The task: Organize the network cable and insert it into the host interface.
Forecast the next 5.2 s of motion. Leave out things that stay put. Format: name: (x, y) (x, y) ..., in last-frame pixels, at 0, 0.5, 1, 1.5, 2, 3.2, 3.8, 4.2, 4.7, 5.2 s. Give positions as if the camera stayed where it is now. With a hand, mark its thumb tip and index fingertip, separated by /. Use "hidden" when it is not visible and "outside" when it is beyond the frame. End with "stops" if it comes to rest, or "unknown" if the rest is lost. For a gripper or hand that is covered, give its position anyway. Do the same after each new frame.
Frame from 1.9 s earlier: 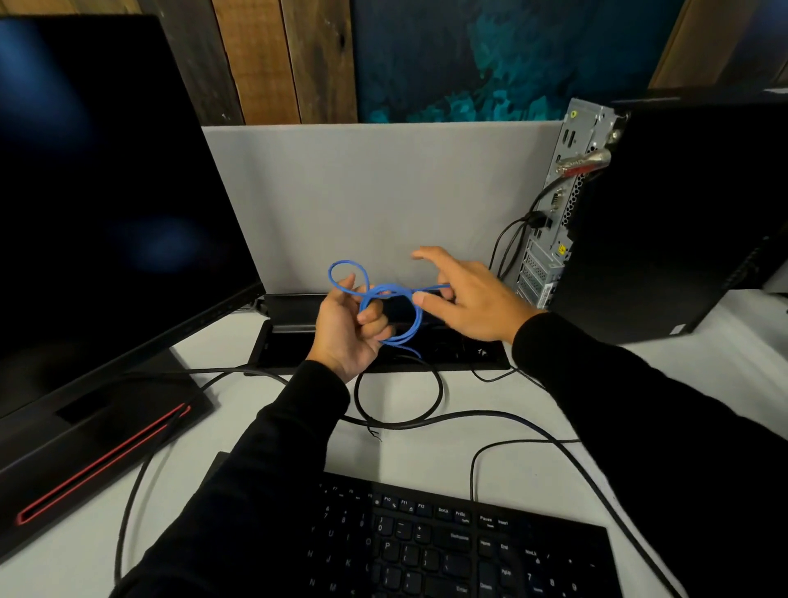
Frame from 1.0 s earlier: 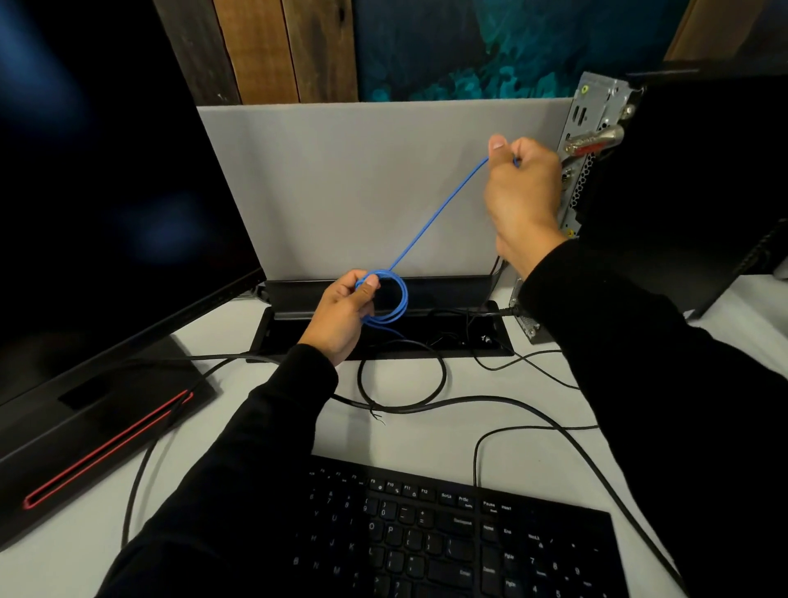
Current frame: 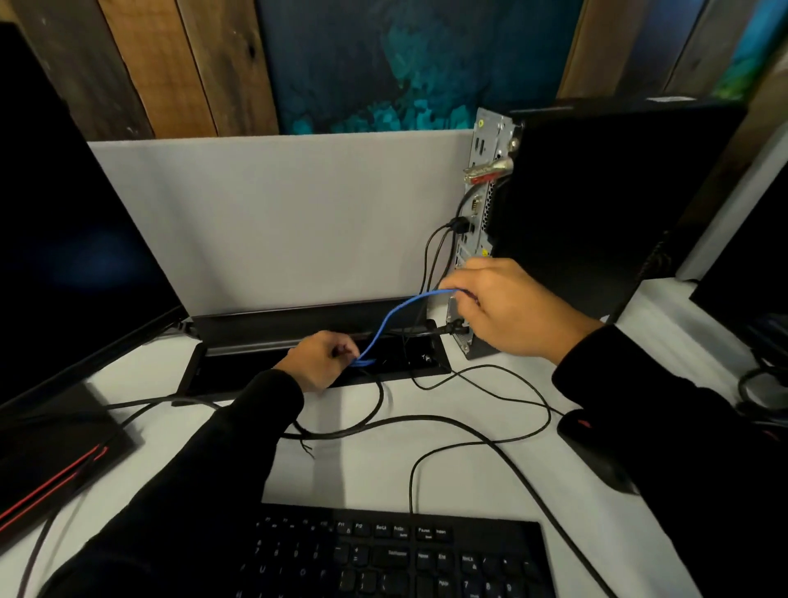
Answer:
blue network cable: (382, 327) (397, 327) (406, 313) (398, 307) (388, 322) (436, 283) (428, 253) (457, 234) (459, 231) (382, 288)
left hand: (349, 356)/(356, 361) (365, 353)/(372, 365) (387, 355)/(359, 361) (395, 360)/(388, 364) (396, 371)/(381, 371) (437, 293)/(442, 282) (449, 244)/(451, 232) (455, 232)/(452, 243) (457, 228)/(456, 229) (454, 231)/(463, 234)
right hand: (457, 290)/(447, 305) (463, 274)/(451, 267) (473, 275)/(474, 268) (472, 275)/(470, 272) (476, 312)/(472, 312) (468, 265)/(466, 255) (525, 153)/(540, 105) (516, 140)/(520, 108) (512, 142)/(521, 108) (509, 147)/(518, 112)

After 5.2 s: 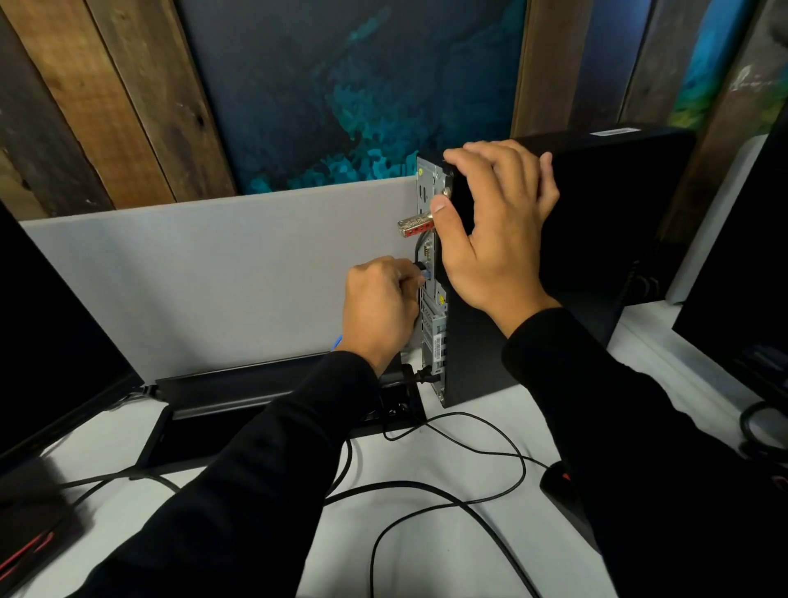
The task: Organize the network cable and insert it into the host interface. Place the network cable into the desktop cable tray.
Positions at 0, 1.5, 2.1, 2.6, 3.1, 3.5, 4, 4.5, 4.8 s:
blue network cable: (339, 342) (338, 349) (367, 352) (364, 350) (383, 355) (383, 356) (395, 353) stops
thin black keyboard cord: (507, 491) (507, 491) (507, 491) (507, 491) (507, 491) (507, 491) (466, 503) (471, 517) (463, 516)
left hand: (410, 277)/(420, 279) (331, 397)/(332, 420) (382, 406)/(338, 425) (368, 418)/(371, 422) (373, 414)/(386, 412) (370, 415)/(391, 409) (380, 411)/(382, 410) (377, 417)/(393, 403) (390, 413)/(387, 421)
right hand: (443, 195)/(450, 160) (420, 425)/(418, 431) (411, 431)/(409, 437) (404, 440)/(407, 433) (402, 440)/(403, 429) (403, 442)/(404, 427) (420, 422)/(421, 420) (442, 416)/(453, 434) (439, 416)/(425, 395)

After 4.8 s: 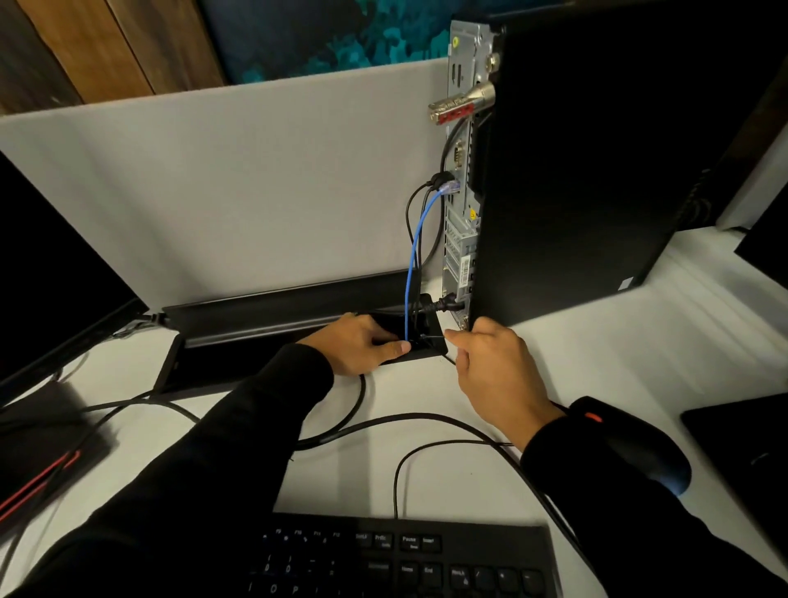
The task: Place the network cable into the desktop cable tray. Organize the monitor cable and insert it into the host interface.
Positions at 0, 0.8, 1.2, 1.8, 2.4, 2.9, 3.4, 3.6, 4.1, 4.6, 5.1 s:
blue network cable: (409, 281) (399, 279) (401, 277) (405, 276) (404, 274) (404, 271) (406, 272) (408, 259) (406, 259) (401, 276) (401, 276)
thin black keyboard cord: (486, 443) (473, 438) (475, 441) (476, 440) (482, 442) (468, 437) (474, 444) stops
left hand: (409, 342)/(405, 351) (402, 336)/(373, 363) (377, 344)/(394, 348) (389, 340)/(389, 346) (387, 348)/(397, 355) (393, 328)/(387, 345) (403, 316)/(387, 311) (426, 304)/(407, 319) (414, 313)/(408, 316) (382, 409)/(381, 417) (387, 460)/(385, 450)
right hand: (462, 346)/(447, 325) (430, 351)/(441, 333) (428, 353)/(440, 337) (438, 349)/(440, 349) (461, 347)/(447, 344) (444, 337)/(431, 327) (438, 353)/(436, 331) (435, 350)/(437, 329) (422, 352)/(424, 336) (437, 418)/(432, 411) (498, 415)/(491, 398)

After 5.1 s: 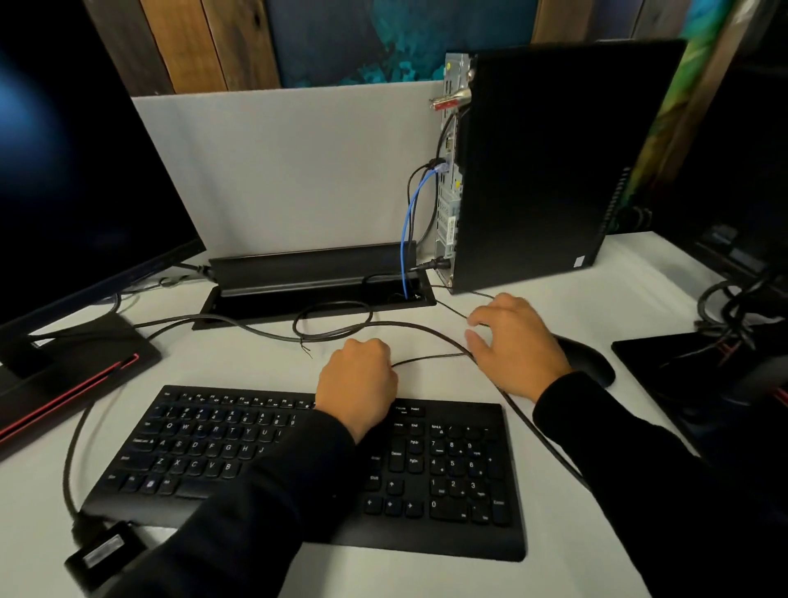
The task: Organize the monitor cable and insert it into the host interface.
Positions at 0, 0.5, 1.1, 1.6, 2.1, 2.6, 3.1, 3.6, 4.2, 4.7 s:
thick black monitor cable: (367, 324) (367, 324) (354, 313) (353, 311) (340, 300) (348, 298) (342, 299) (344, 263) (326, 240) (267, 230)
thin black keyboard cord: (453, 355) (439, 376) (415, 365) (418, 348) (480, 352) stops
left hand: (386, 361)/(384, 360) (365, 361)/(364, 361) (346, 360)/(338, 329) (345, 332)/(338, 325) (354, 347)/(370, 314) (366, 338)/(371, 344) (310, 307)/(311, 281) (302, 277)/(306, 292) (319, 275)/(303, 230) (221, 217)/(236, 246)
right hand: (471, 330)/(467, 322) (462, 332)/(462, 353) (428, 304)/(422, 317) (429, 302)/(424, 301) (421, 309)/(415, 316) (400, 341)/(400, 345) (405, 316)/(406, 295) (420, 281)/(422, 296) (402, 241)/(385, 241) (419, 288)/(409, 308)

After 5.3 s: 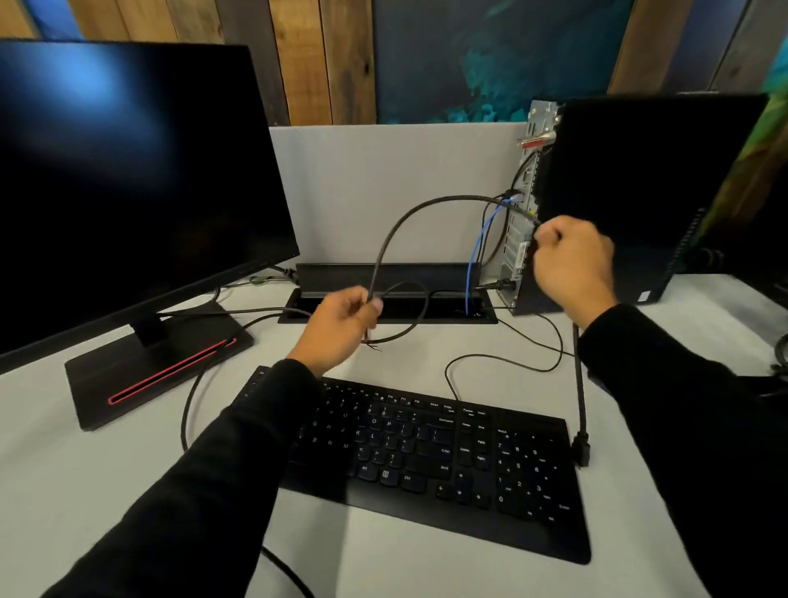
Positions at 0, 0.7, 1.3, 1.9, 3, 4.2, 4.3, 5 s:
thick black monitor cable: (394, 231) (387, 217) (323, 139) (360, 204) (381, 230) (366, 209) (366, 207) (356, 209)
left hand: (376, 301)/(374, 321) (362, 260)/(366, 257) (324, 199)/(315, 220) (350, 229)/(349, 239) (362, 227)/(347, 250) (340, 209)/(340, 230) (342, 209)/(342, 229) (321, 200)/(323, 230)
right hand: (552, 228)/(536, 237) (524, 305)/(529, 299) (442, 204)/(437, 206) (380, 294)/(379, 304) (455, 234)/(438, 256) (400, 255)/(412, 297) (392, 250)/(401, 296) (382, 239)/(388, 229)

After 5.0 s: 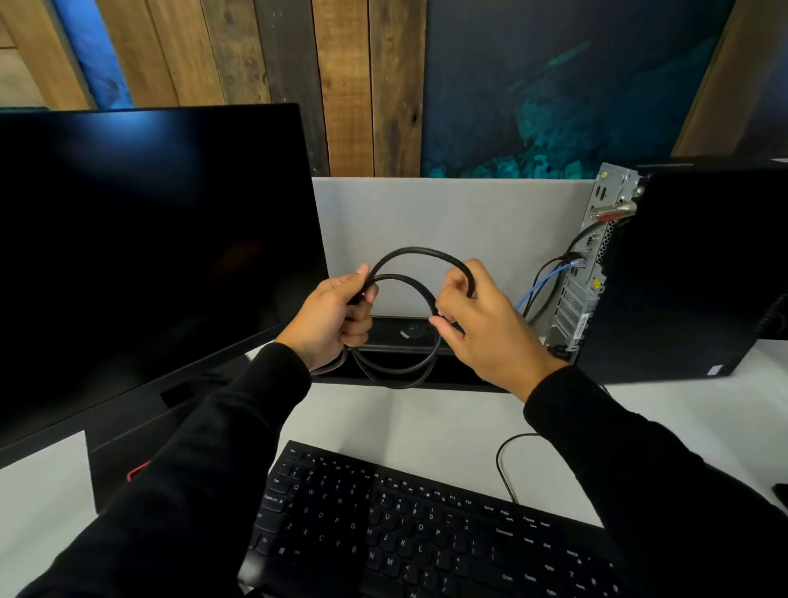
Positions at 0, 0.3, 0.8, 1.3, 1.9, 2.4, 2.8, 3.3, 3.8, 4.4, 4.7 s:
thick black monitor cable: (406, 279) (399, 284) (388, 280) (395, 281) (413, 255) (435, 265) (444, 279) (529, 259) (547, 215) (577, 187) (583, 189)
left hand: (368, 268)/(370, 302) (364, 270)/(370, 306) (343, 262)/(363, 306) (324, 249)/(346, 295) (408, 290)/(402, 297) (429, 328)/(424, 327) (455, 344)/(455, 325) (547, 255)/(547, 254) (536, 216)/(550, 213) (575, 184)/(572, 200) (580, 185)/(573, 203)
right hand: (435, 314)/(447, 310) (429, 301)/(460, 265) (407, 317)/(384, 279) (462, 315)/(505, 337) (516, 275)/(504, 265) (517, 242)/(504, 234) (523, 260)/(505, 254) (553, 268)/(563, 254) (635, 201)/(651, 163) (637, 200)/(647, 163) (634, 200)/(645, 165)

